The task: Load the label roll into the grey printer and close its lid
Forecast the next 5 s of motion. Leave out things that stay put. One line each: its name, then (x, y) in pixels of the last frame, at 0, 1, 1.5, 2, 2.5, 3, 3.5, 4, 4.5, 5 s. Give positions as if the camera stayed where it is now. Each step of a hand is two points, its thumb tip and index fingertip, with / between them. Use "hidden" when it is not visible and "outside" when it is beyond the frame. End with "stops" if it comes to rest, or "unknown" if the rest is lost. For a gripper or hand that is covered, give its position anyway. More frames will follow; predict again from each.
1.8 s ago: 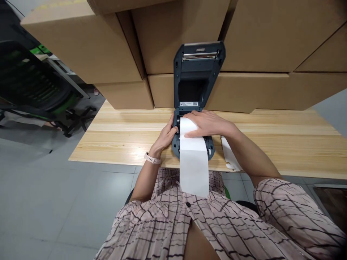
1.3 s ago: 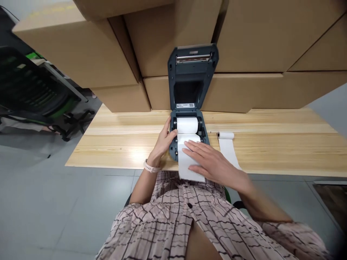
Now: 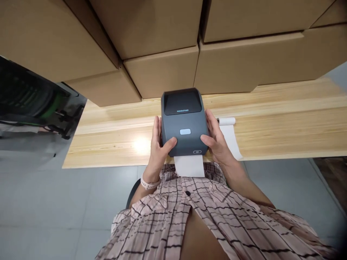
grey label printer lid: (183, 121) (183, 122) (183, 122) (184, 123) (182, 64) (178, 50) stops
large white label roll: (181, 117) (181, 117) (181, 117) (181, 117) (181, 117) (179, 119) (182, 118) (215, 93) (210, 97) (210, 97)
left hand: (176, 137)/(157, 115) (191, 174)/(183, 188) (180, 153)/(175, 133) (177, 159)/(160, 135) (166, 120)/(157, 104) (166, 123)/(165, 109) (166, 125)/(167, 110) (166, 125)/(167, 110) (165, 125)/(165, 108) (166, 126)/(165, 108)
right hand: (200, 136)/(206, 108) (201, 136)/(202, 112) (183, 149)/(180, 137) (206, 156)/(209, 127) (194, 83)/(222, 23) (177, 104)/(171, 84) (181, 129)/(164, 100) (206, 100)/(215, 64) (231, 118)/(226, 109) (243, 144)/(230, 127)

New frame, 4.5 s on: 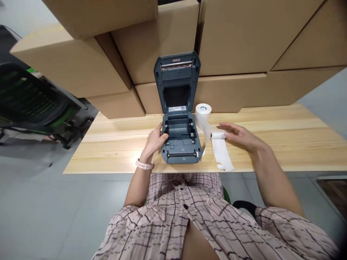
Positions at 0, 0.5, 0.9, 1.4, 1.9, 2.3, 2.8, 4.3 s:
grey label printer lid: (177, 79) (177, 79) (177, 79) (177, 79) (177, 79) (177, 79) (177, 79) (178, 133)
small white paper roll: (218, 135) (218, 148) (178, 139) (177, 138) (177, 137) (178, 136) (178, 136) hidden
right hand: (222, 132)/(218, 125) (224, 148)/(215, 136) (180, 138)/(176, 134) (179, 142)/(174, 134) (179, 164)/(176, 153) (180, 162)/(176, 152) (176, 167)/(170, 157) (195, 149)/(183, 140)

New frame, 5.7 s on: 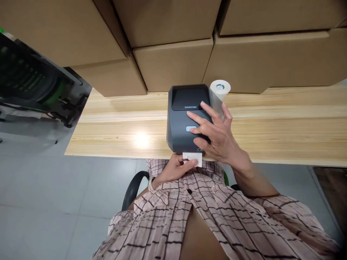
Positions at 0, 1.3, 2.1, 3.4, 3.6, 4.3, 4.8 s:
grey label printer lid: (190, 118) (192, 40) stops
large white label roll: (219, 94) (219, 94) (219, 94) (225, 89) (216, 86) (189, 116) (189, 115)
small white paper roll: hidden (189, 121) (266, 128) (241, 122) stops
left hand: (197, 162)/(195, 170) (175, 117)/(171, 109) (176, 119)/(175, 99) (176, 118)/(172, 99) (175, 118)/(171, 100) (172, 118)/(167, 99) (173, 119)/(167, 89)
right hand: (194, 139)/(189, 135) (197, 64)/(212, 5) (261, 134)/(260, 115) (223, 83)/(217, 68) (208, 85)/(215, 40) (181, 126)/(163, 98) (180, 125)/(161, 96)

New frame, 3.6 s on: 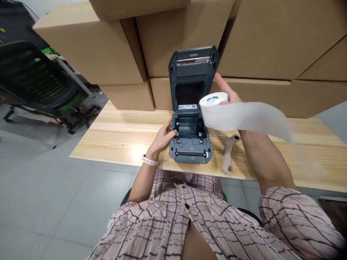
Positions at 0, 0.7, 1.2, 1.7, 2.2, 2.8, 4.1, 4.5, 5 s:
grey label printer lid: (192, 77) (192, 77) (192, 77) (192, 77) (192, 77) (198, 79) (193, 130) stops
large white label roll: (214, 108) (191, 130) stops
left hand: (179, 130)/(176, 116) (176, 131)/(172, 115) (176, 132)/(174, 107) (177, 132)/(177, 112) (177, 131)/(177, 114) (203, 148)/(197, 144) (190, 146)/(170, 124) (179, 166)/(177, 168) (193, 174)/(192, 176)
right hand: (207, 107)/(213, 78) (184, 138)/(170, 114) (183, 137)/(168, 112) (182, 130)/(175, 110) (220, 37)/(215, 35) (219, 46)/(210, 47) unknown

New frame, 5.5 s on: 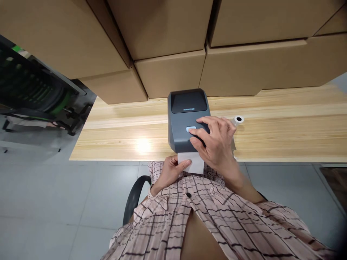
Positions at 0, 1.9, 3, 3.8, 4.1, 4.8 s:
grey label printer lid: (189, 120) (194, 90) (187, 50) stops
large white label roll: (187, 115) (187, 115) (186, 115) (227, 97) (221, 101) (221, 101)
small white paper roll: (238, 121) (238, 121) (238, 121) (238, 121) (238, 121) (286, 129)
left hand: (193, 160)/(191, 163) (154, 125)/(161, 101) (174, 109)/(165, 97) (174, 109)/(169, 99) (174, 109)/(167, 98) (174, 109)/(171, 100)
right hand: (190, 135)/(190, 132) (240, 115)/(229, 83) (180, 124)/(175, 104) (222, 100)/(223, 74) (227, 100)/(230, 84) (291, 133)/(244, 127)

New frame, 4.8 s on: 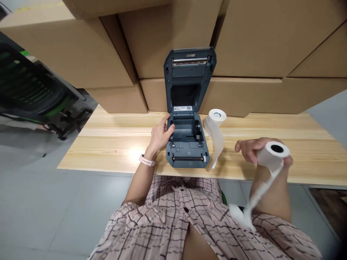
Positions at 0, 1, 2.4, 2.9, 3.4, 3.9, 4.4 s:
small white paper roll: (273, 153) (186, 139) stops
left hand: (173, 124)/(171, 116) (174, 124)/(172, 116) (179, 125)/(165, 108) (180, 125)/(164, 107) (181, 125)/(165, 108) (186, 148)/(186, 131) (190, 182)/(201, 171)
right hand: (277, 156)/(237, 147) (189, 155)/(177, 151) (188, 164)/(179, 156) (190, 165)/(180, 157) (190, 165)/(180, 158) (195, 174)/(182, 166) (226, 40)/(207, 38)

